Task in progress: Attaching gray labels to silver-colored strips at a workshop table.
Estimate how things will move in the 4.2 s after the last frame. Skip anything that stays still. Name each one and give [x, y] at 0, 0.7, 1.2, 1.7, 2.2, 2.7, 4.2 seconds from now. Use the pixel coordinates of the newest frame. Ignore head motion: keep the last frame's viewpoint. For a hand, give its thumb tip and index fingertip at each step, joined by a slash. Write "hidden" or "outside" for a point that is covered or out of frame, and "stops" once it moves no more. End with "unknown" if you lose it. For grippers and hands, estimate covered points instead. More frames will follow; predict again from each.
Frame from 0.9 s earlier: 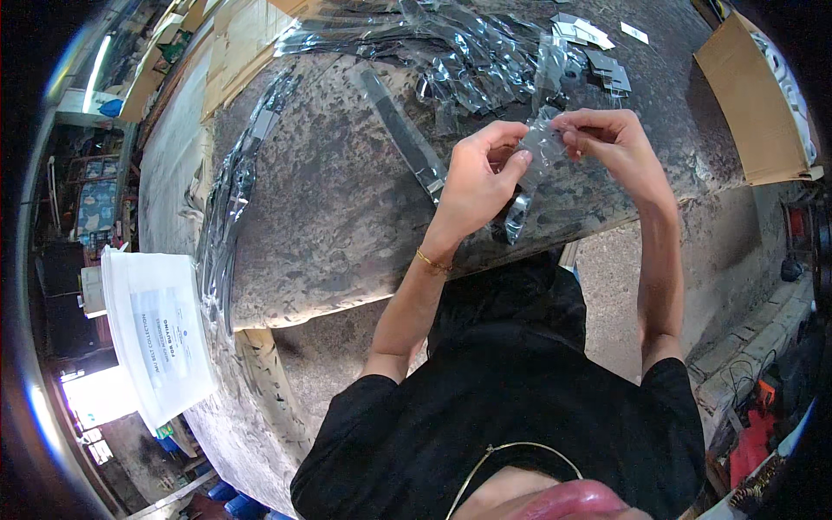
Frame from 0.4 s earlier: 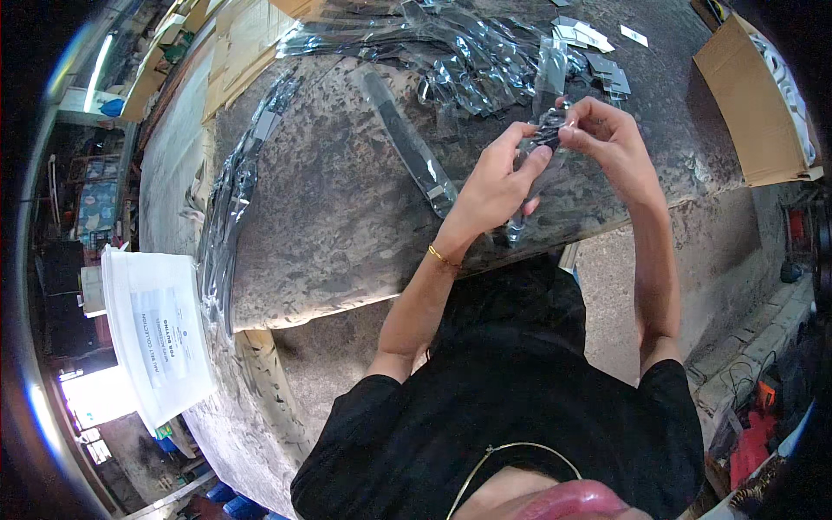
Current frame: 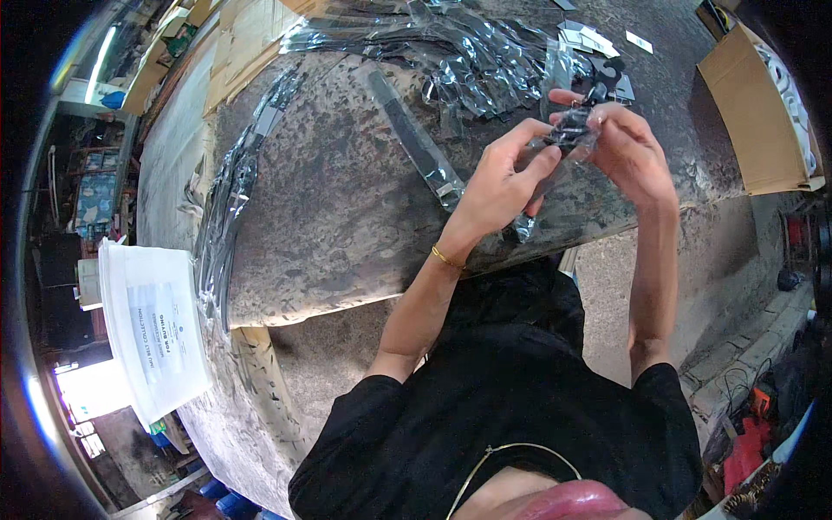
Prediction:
dark strip in clear plastic sleeve with gray label: [562, 135] [551, 129] [546, 158] [556, 164] [540, 145] [547, 154] [531, 37]
left hand: [557, 155]/[557, 161] [545, 153]/[549, 149] [541, 167]/[536, 171] [531, 171]/[530, 165] [526, 168]/[523, 170] [527, 171]/[526, 179] [525, 144]/[521, 127]
right hand: [600, 126]/[587, 123] [592, 122]/[575, 113] [564, 148]/[560, 150] [581, 155]/[584, 144] [604, 123]/[590, 100] [610, 115]/[611, 111] unknown

